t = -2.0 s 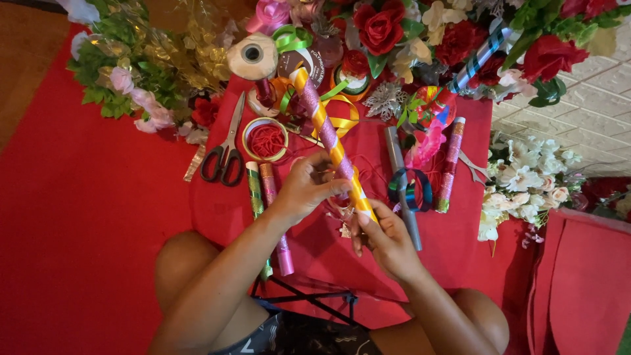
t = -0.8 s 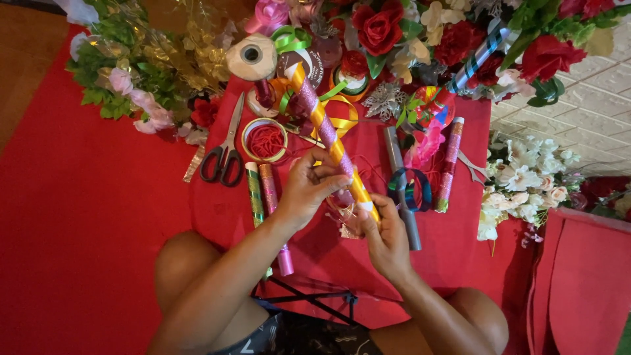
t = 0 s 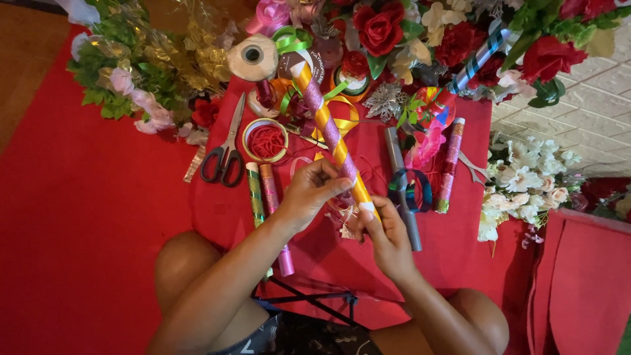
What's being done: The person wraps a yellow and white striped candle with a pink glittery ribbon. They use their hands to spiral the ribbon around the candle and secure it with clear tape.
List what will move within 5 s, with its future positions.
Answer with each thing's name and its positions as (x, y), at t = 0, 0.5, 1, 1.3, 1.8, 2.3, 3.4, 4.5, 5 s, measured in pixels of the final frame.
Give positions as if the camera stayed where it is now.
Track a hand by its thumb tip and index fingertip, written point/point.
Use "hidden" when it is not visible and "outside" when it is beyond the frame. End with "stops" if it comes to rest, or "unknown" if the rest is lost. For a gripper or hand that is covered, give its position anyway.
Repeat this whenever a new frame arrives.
yellow and white striped candle: (335, 141) (334, 142) (331, 141) (331, 141) (337, 131) (339, 131) (337, 140) (387, 192) (394, 190)
pink glittery ribbon: (348, 171) (347, 172) (343, 168) (340, 163) (348, 167) (351, 169) (348, 173) (384, 196) (390, 195)
left hand: (355, 186)/(342, 180) (355, 190)/(344, 168) (350, 180)/(341, 160) (349, 174)/(331, 157) (352, 181)/(341, 179) (354, 187)/(342, 182) (354, 185)/(352, 166) (373, 232)/(368, 209) (373, 225)/(372, 209)
right hand: (368, 213)/(362, 202) (369, 216)/(358, 205) (354, 218)/(354, 198) (351, 214)/(349, 201) (361, 213)/(354, 201) (364, 214)/(354, 202) (365, 213)/(344, 208) (377, 203)/(383, 190) (389, 195)/(393, 185)

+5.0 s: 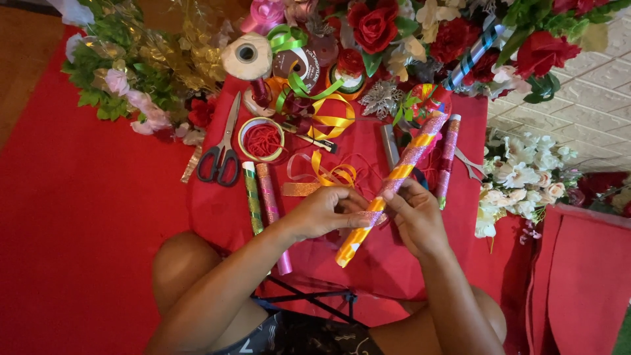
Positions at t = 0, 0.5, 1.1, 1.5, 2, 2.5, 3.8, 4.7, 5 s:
yellow and white striped candle: (390, 187) (395, 187) (397, 188) (396, 186) (401, 183) (405, 183) (408, 185) (411, 176) (414, 175)
left hand: (370, 223)/(368, 207) (370, 225)/(372, 209) (369, 224)/(375, 217) (369, 229)/(369, 212) (370, 217)/(355, 213) (370, 220)/(357, 217) (368, 228)/(355, 221) (372, 221)/(360, 210) (370, 219)/(357, 214)
right hand: (386, 193)/(389, 183) (390, 194)/(393, 181) (392, 199)/(394, 182) (380, 201)/(382, 176) (385, 191)/(393, 171) (391, 191)/(397, 172) (395, 195)/(398, 174) (391, 191)/(402, 178) (396, 191)/(405, 179)

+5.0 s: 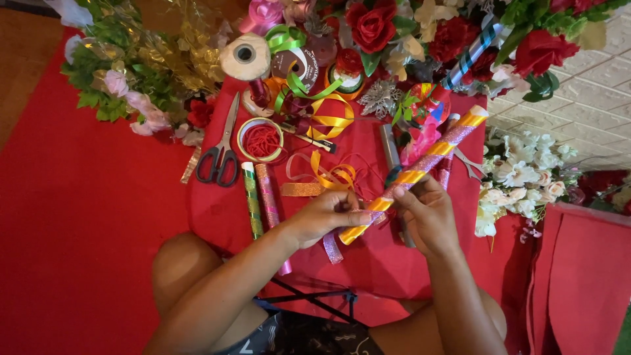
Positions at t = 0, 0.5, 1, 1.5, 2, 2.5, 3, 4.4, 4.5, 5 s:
yellow and white striped candle: (413, 175) (416, 175) (415, 174) (417, 176) (411, 181) (412, 182) (414, 183) (429, 177) (429, 177) (424, 181)
pink glittery ribbon: (394, 193) (393, 198) (390, 193) (395, 197) (392, 203) (391, 206) (392, 206) (400, 205) stops
left hand: (369, 219)/(357, 213) (368, 225)/(373, 209) (370, 221)/(366, 199) (367, 220)/(370, 204) (366, 237)/(372, 220) (367, 241)/(377, 230) (365, 244)/(374, 228) (368, 229)/(365, 226) stops
right hand: (395, 191)/(404, 178) (397, 197)/(405, 181) (380, 198)/(391, 178) (388, 197)/(396, 175) (387, 207)/(391, 180) (385, 213)/(388, 177) (384, 217)/(386, 177) (401, 208)/(405, 169) (402, 209)/(405, 168) (401, 212)/(402, 173)

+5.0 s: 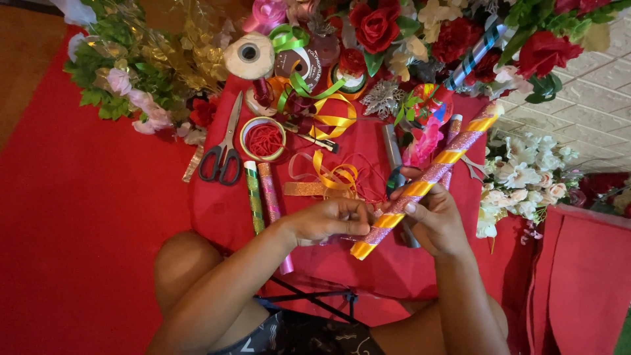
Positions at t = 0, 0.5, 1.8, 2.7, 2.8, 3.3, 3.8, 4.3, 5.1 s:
yellow and white striped candle: (427, 180) (428, 180) (421, 170) (373, 213) (372, 215) (372, 223) (376, 226) (358, 222) (298, 193)
pink glittery ribbon: (404, 204) (405, 205) (394, 204) (384, 267) (384, 271) (391, 277) (396, 281) (396, 277) (370, 197)
left hand: (370, 231)/(369, 229) (372, 233)/(369, 228) (373, 229)/(370, 221) (375, 272)/(383, 277) (378, 278)/(379, 279) (387, 291)/(387, 290) (387, 298)/(391, 295) (388, 285)/(388, 280) (346, 198)/(355, 191)
right hand: (403, 211)/(404, 172) (404, 213)/(405, 171) (406, 191)/(406, 175) (379, 223)/(366, 215) (377, 224)/(365, 216) (378, 233)/(358, 223) (382, 237)/(362, 226) (378, 221)/(360, 212) (374, 211)/(375, 208)

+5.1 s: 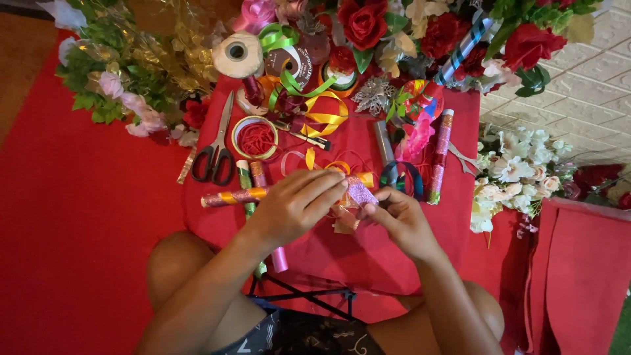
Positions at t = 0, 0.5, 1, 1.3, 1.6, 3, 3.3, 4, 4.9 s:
yellow and white striped candle: (288, 190) (276, 189) (282, 196) (288, 203) (292, 206) (292, 217) (293, 221) (292, 219) (286, 207)
pink glittery ribbon: (361, 193) (357, 184) (356, 186) (355, 195) (359, 203) (371, 213) (368, 224) (374, 223) (364, 210)
left hand: (336, 194)/(345, 187) (320, 184)/(333, 175) (324, 196)/(337, 184) (328, 206)/(343, 197) (330, 210)/(347, 204) (335, 230)/(352, 229) (333, 238)/(352, 232) (334, 239)/(349, 235) (337, 206)/(350, 202)
right hand: (366, 207)/(366, 204) (368, 200)/(364, 204) (366, 198)/(361, 196) (368, 197)/(363, 189) (371, 196)/(365, 186) (372, 205)/(369, 196) (365, 222)/(361, 210) (362, 236)/(357, 216) (372, 215)/(380, 202)

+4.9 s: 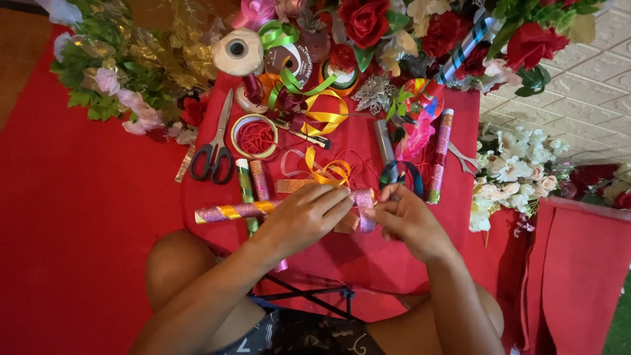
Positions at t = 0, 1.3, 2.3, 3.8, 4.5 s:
pink glittery ribbon: (365, 209) (377, 196) (377, 187) (374, 200) (365, 201)
left hand: (337, 205)/(350, 201) (347, 217)/(358, 216) (352, 216)/(356, 212) (350, 216)/(353, 215) (342, 204)/(348, 198)
right hand: (372, 214)/(380, 201) (391, 185)/(389, 179) (405, 182)/(389, 172) (381, 192)/(380, 181) (372, 209)/(376, 197)

